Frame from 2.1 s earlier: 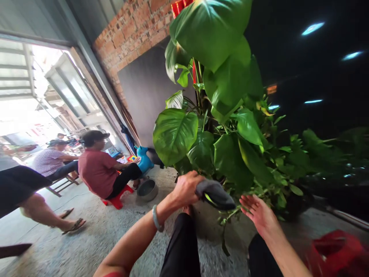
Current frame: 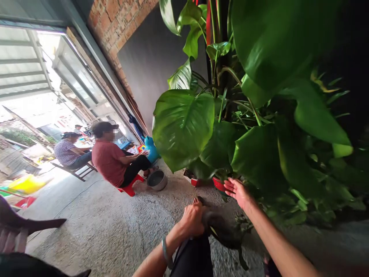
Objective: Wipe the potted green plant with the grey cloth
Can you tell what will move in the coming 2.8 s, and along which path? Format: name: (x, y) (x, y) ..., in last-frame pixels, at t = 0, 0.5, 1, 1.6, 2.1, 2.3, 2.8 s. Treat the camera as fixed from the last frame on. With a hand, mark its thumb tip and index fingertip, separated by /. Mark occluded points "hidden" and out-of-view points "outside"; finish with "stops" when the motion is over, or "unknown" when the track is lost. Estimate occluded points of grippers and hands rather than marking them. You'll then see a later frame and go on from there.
grey cloth: (217, 201) (231, 201) (230, 213) (251, 208) (217, 191) (210, 183) (228, 214)
right hand: (228, 175)/(228, 178) (237, 171)/(233, 173) (234, 187)/(233, 187) (264, 230)/(260, 229) (271, 233)/(270, 234) (270, 232)/(270, 234) (276, 229)/(280, 233)

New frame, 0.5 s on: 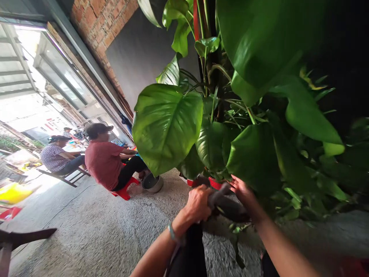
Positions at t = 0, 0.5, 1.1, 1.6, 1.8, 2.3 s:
grey cloth: (227, 204) (226, 215) (246, 208) (213, 193) (205, 184) (224, 217)
left hand: (207, 206)/(213, 196) (207, 210)/(211, 203) (230, 207)/(234, 200) (200, 191)/(204, 187) (191, 187)/(194, 181) (206, 215)/(210, 208)
right hand: (232, 172)/(228, 173) (229, 189)/(228, 188) (260, 232)/(256, 230) (267, 235)/(265, 235) (266, 233)/(265, 235) (271, 230)/(276, 234)

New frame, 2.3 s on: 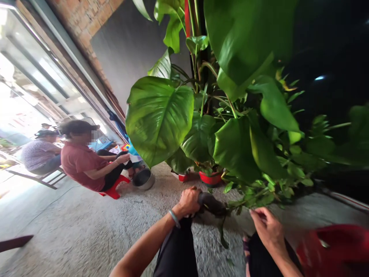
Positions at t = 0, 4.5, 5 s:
grey cloth: (212, 204) (230, 201) (221, 250)
left hand: (196, 204)/(200, 197) (212, 201)/(217, 194) (202, 233)/(212, 231)
right hand: (250, 210)/(254, 214) (247, 190)/(245, 194) (246, 188)/(243, 190)

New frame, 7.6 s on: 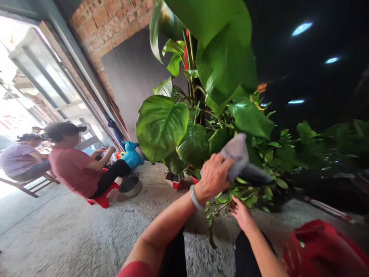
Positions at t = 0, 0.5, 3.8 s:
grey cloth: (243, 161) (250, 143) (199, 176)
left hand: (225, 175)/(232, 166) (227, 161)/(234, 152) (182, 182)/(188, 171)
right hand: (231, 194)/(231, 198) (239, 193)/(236, 197) (244, 241)/(239, 236)

